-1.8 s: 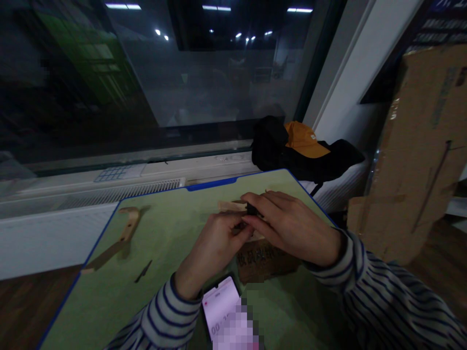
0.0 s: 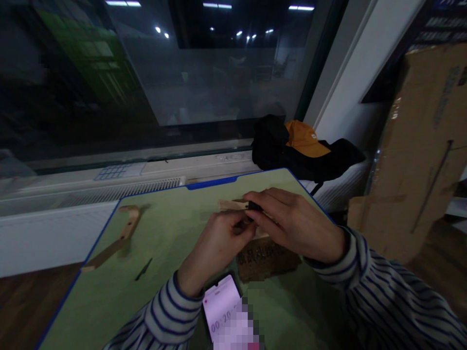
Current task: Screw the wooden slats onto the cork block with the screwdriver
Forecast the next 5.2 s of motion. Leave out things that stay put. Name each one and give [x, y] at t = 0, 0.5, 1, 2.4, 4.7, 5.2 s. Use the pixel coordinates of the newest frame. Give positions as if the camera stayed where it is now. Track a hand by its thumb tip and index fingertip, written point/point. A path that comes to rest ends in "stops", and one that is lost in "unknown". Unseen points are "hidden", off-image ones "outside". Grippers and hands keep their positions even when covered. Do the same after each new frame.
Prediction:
left hand: [253, 224]/[254, 231] [254, 222]/[258, 227] [253, 223]/[255, 231] [254, 224]/[256, 229] [229, 243]/[239, 235] [230, 238]/[246, 227]

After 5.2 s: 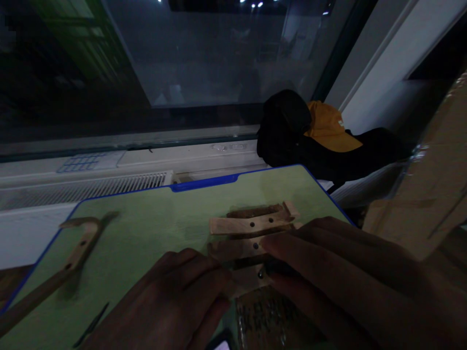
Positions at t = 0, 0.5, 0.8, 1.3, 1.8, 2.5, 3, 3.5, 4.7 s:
short black-handled screwdriver: hidden [276, 266] [282, 269] [281, 274] [285, 276] [286, 269] [288, 285] [287, 277] [287, 289]
left hand: [227, 301]/[255, 283] [232, 297]/[247, 291] [257, 281]/[266, 272] [263, 274]/[271, 285] [270, 281]/[272, 295] [273, 278]/[271, 292] [276, 287]/[277, 301] [279, 286]/[280, 295] [275, 286]/[278, 288]

